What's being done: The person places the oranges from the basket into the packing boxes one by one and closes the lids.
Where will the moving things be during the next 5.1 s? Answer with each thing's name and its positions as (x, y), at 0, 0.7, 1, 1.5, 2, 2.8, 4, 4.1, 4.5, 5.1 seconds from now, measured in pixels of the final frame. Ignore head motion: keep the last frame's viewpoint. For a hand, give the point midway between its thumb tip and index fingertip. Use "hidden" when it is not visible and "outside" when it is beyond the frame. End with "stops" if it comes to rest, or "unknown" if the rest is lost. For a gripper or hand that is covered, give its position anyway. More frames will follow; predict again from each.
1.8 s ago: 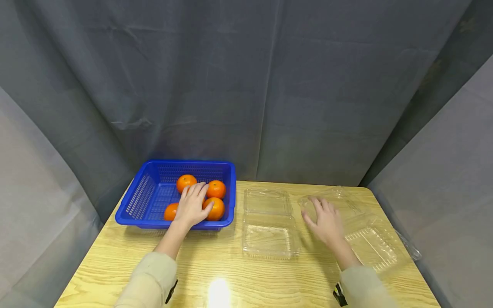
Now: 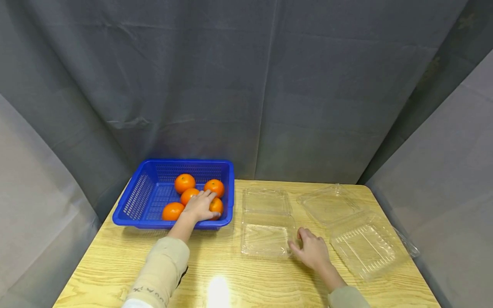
orange: (213, 208) (214, 208) (214, 208) (214, 208) (214, 204) (219, 191) (257, 202) (259, 205) (268, 214) (275, 224)
left hand: (226, 202) (227, 204) (226, 204) (226, 204) (227, 201) (232, 191) (267, 203) (270, 205) (278, 214) (285, 224)

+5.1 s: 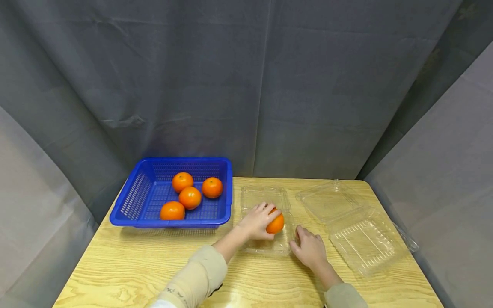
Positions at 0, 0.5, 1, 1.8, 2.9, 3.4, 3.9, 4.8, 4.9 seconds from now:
orange: (273, 222) (277, 226) stops
left hand: (284, 222) (287, 226) (289, 228) (291, 229) (291, 227) (284, 219) (267, 202) (213, 189) (208, 190)

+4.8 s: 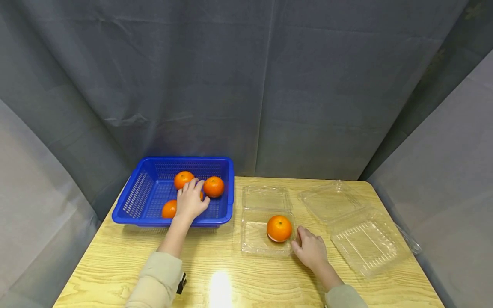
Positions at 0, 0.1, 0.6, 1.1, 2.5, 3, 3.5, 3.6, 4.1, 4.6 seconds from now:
orange: (172, 210) (172, 210) (173, 210) (175, 210) (174, 207) (175, 197) (185, 188) (189, 187) (203, 184) (222, 186)
left hand: (214, 188) (210, 189) (194, 196) (188, 199) (187, 197) (189, 191) (200, 184) (203, 183) (218, 182) (233, 184)

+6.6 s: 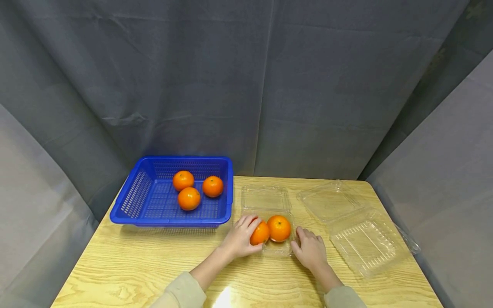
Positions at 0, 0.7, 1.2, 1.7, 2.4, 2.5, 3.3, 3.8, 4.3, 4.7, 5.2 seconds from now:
left hand: (269, 230) (270, 231) (270, 231) (271, 226) (263, 196) (262, 195) (257, 194) (256, 195) (256, 194) (255, 192) (254, 189)

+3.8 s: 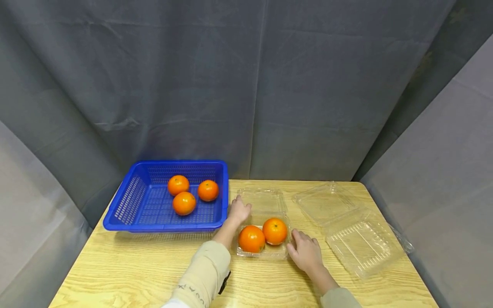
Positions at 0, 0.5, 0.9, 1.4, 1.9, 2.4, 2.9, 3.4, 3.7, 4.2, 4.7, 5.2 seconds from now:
left hand: (251, 198) (251, 196) (251, 194) (250, 192) (251, 189) (252, 187) (252, 185) (251, 183) (250, 183) (250, 188) (249, 199) (249, 210)
right hand: (297, 239) (297, 239) (297, 240) (298, 241) (298, 241) (298, 241) (298, 241) (298, 241) (298, 241) (298, 241) (298, 241) (299, 226)

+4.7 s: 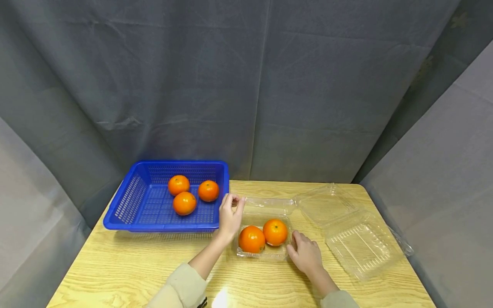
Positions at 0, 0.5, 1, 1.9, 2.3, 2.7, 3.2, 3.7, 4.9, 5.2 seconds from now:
left hand: (250, 199) (249, 211) (249, 219) (251, 239) (248, 241) (244, 239) (247, 247) (248, 250) (245, 248) (245, 243)
right hand: (298, 242) (299, 228) (303, 218) (295, 235) (299, 236) (301, 239) (300, 246) (296, 253) (298, 251) (300, 245)

